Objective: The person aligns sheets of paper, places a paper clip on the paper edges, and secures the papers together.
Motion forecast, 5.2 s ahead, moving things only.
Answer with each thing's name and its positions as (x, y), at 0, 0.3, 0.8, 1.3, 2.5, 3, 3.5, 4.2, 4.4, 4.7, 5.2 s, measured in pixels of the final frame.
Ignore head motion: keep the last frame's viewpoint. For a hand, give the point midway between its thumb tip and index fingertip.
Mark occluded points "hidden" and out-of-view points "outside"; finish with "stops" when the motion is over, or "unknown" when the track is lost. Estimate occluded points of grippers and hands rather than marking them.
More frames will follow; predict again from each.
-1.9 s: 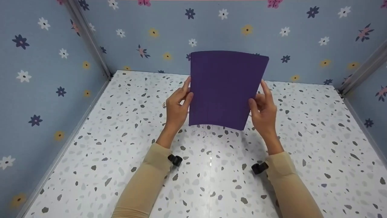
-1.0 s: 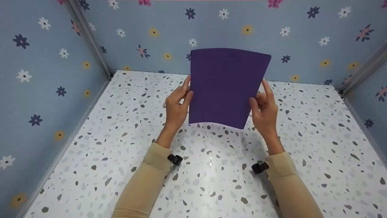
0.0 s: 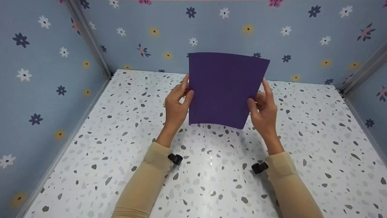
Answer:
right hand: (251, 87) (252, 87) (252, 87) (253, 87) (255, 84) (257, 82) (257, 77) (254, 66) (251, 65) (248, 63) (240, 63)

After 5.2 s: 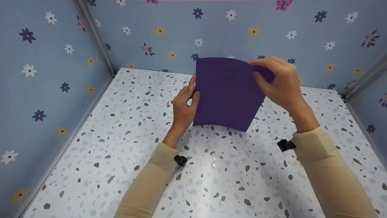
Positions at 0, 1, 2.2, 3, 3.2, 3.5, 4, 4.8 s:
right hand: (247, 65) (234, 63) (221, 62) (210, 62) (210, 62) (207, 62) stops

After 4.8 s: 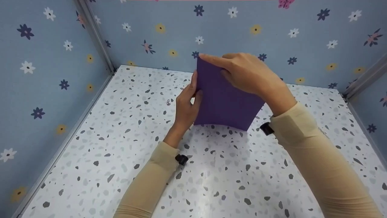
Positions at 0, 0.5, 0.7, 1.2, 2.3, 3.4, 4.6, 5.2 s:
right hand: (206, 61) (207, 62) (207, 62) (208, 61) (213, 62) (220, 62) (223, 62) (228, 62)

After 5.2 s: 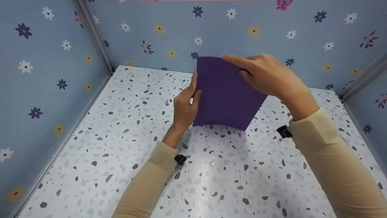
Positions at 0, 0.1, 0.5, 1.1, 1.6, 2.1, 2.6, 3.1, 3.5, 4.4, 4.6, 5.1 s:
right hand: (227, 63) (228, 63) (229, 63) (233, 63) (236, 63) (239, 64) (241, 64) (246, 64) (248, 64) (254, 65) (255, 65) (257, 66)

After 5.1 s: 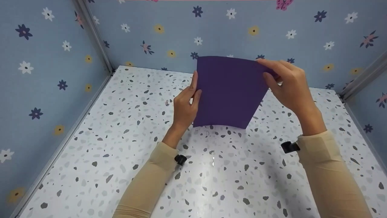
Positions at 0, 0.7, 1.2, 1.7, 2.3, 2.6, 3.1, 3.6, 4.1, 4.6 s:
right hand: (257, 65) (261, 65) (263, 66) (266, 67) (269, 68) (269, 70) (269, 73) (268, 76) (268, 78) (266, 80)

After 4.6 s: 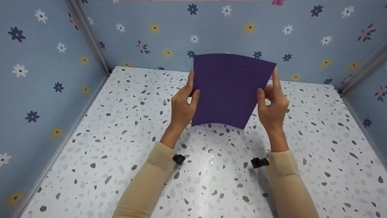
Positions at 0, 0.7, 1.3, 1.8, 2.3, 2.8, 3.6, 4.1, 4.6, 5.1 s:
right hand: (262, 77) (260, 78) (259, 79) (258, 79) (257, 80) (255, 80) (252, 82) (251, 83) (248, 84) (248, 85)

